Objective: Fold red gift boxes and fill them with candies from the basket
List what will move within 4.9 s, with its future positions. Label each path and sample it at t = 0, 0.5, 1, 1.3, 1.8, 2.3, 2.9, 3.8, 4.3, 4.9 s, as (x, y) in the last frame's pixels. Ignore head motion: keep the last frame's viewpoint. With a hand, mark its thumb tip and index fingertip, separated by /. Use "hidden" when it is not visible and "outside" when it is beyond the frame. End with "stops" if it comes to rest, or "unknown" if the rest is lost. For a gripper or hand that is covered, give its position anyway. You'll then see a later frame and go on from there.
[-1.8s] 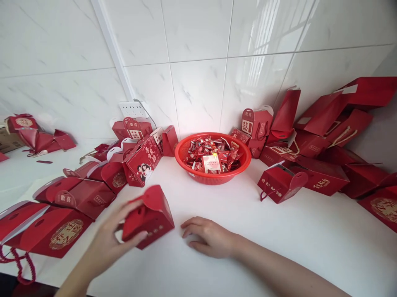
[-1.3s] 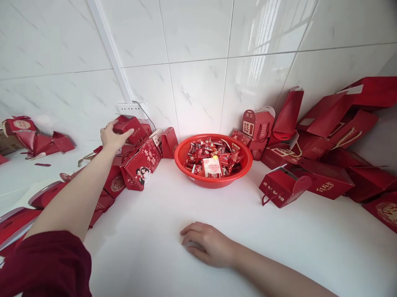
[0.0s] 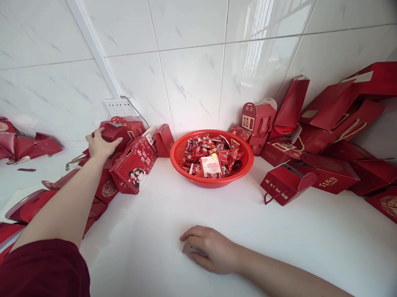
small red gift box: (114, 134) (111, 124) (119, 133) (122, 130) (124, 135) (118, 135) (109, 134) (111, 126) (117, 130) (118, 138)
left hand: (123, 141)/(102, 134) (119, 129)/(93, 123) (124, 136)/(103, 133) (130, 137)/(108, 125) (130, 139)/(109, 129) unknown

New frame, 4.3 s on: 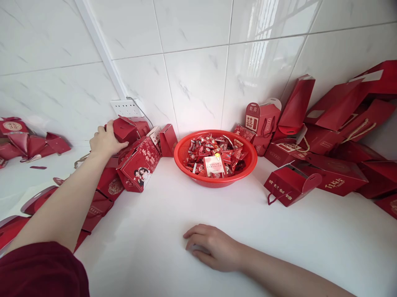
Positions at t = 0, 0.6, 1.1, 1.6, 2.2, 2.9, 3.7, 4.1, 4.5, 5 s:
red gift box with rope handles: (292, 183) (292, 183) (292, 183) (292, 183) (292, 183) (295, 181) (235, 219) (231, 223) (230, 222) (227, 221)
left hand: (132, 143)/(111, 121) (134, 147)/(111, 133) (132, 138)/(105, 130) unknown
right hand: (197, 255)/(188, 255) (197, 255)/(187, 255) (197, 255)/(188, 254) (196, 255)/(187, 254) (204, 274)/(192, 260) (315, 178)/(304, 178) (268, 217)/(263, 227) (273, 236)/(267, 248) (270, 234)/(262, 248) (261, 230)/(261, 241)

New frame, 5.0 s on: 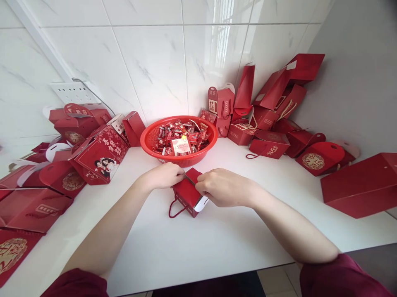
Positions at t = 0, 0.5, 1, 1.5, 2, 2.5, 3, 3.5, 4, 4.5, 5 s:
red gift box with rope handles: (190, 192) (190, 192) (191, 193) (194, 192) (198, 195) (196, 195) (199, 193) (195, 194) (194, 190) (186, 182) (186, 186)
left hand: (182, 177)/(174, 182) (183, 176)/(175, 181) (182, 176)/(175, 181) (186, 176)/(176, 182) (198, 172)/(197, 175) (181, 204)/(195, 197) (186, 203)/(190, 207) (183, 200)/(188, 203) (193, 201)/(181, 194) (195, 194)/(194, 172) (192, 199)/(183, 167)
right hand: (212, 191)/(211, 198) (210, 192)/(209, 199) (208, 194)/(203, 201) (206, 173)/(214, 176) (208, 179)/(218, 189) (208, 181)/(220, 192) (202, 178)/(203, 171) (200, 205)/(187, 184) (198, 200)/(193, 187) (183, 192)/(186, 178) (188, 205)/(185, 186)

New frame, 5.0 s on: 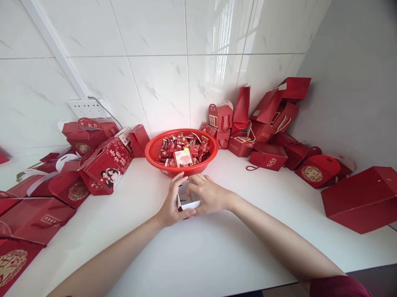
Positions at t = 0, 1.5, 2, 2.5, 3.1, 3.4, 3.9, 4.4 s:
red gift box with rope handles: (189, 197) (193, 188) (190, 187) (192, 187) (193, 190) (199, 197) stops
dark red candy packet: hidden hidden hidden (185, 158) (188, 149) (196, 158) (200, 170) (198, 185)
left hand: (195, 210)/(187, 178) (192, 204)/(187, 177) (190, 202)/(185, 176) (192, 203)/(185, 176) (193, 203)/(185, 174) (197, 219)/(186, 182) (196, 209)/(191, 177) (196, 211)/(192, 180)
right hand: (191, 216)/(188, 196) (186, 169)/(181, 173) (179, 172)/(178, 171) (184, 159)/(179, 158) (191, 150)/(191, 146) (202, 162)/(198, 158) (202, 168)/(195, 169) (197, 179)/(190, 189)

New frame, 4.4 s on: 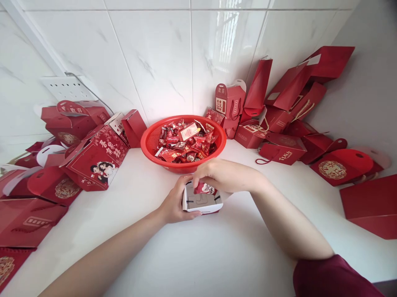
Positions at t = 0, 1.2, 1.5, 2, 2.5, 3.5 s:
red gift box with rope handles: (203, 198) (204, 196) (203, 197) (203, 196) (201, 195) (207, 208)
dark red candy packet: (205, 188) (203, 204) stops
left hand: (201, 215)/(196, 179) (200, 217)/(196, 177) (200, 217)/(196, 177) (200, 217)/(196, 177) (199, 216)/(192, 178) (200, 232)/(203, 186)
right hand: (203, 180)/(195, 192) (174, 160)/(168, 160) (171, 166)/(172, 163) (194, 162)/(187, 166) (184, 156)/(186, 157) (184, 146)/(185, 152)

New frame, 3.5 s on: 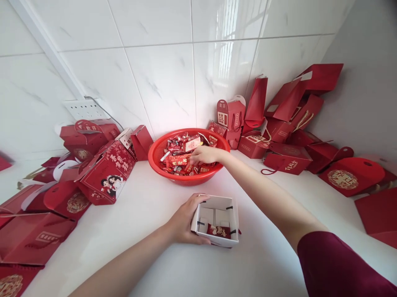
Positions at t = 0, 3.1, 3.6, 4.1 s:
red gift box with rope handles: (216, 221) (203, 203) stops
right hand: (191, 158)/(192, 164) (216, 236)/(200, 227) stops

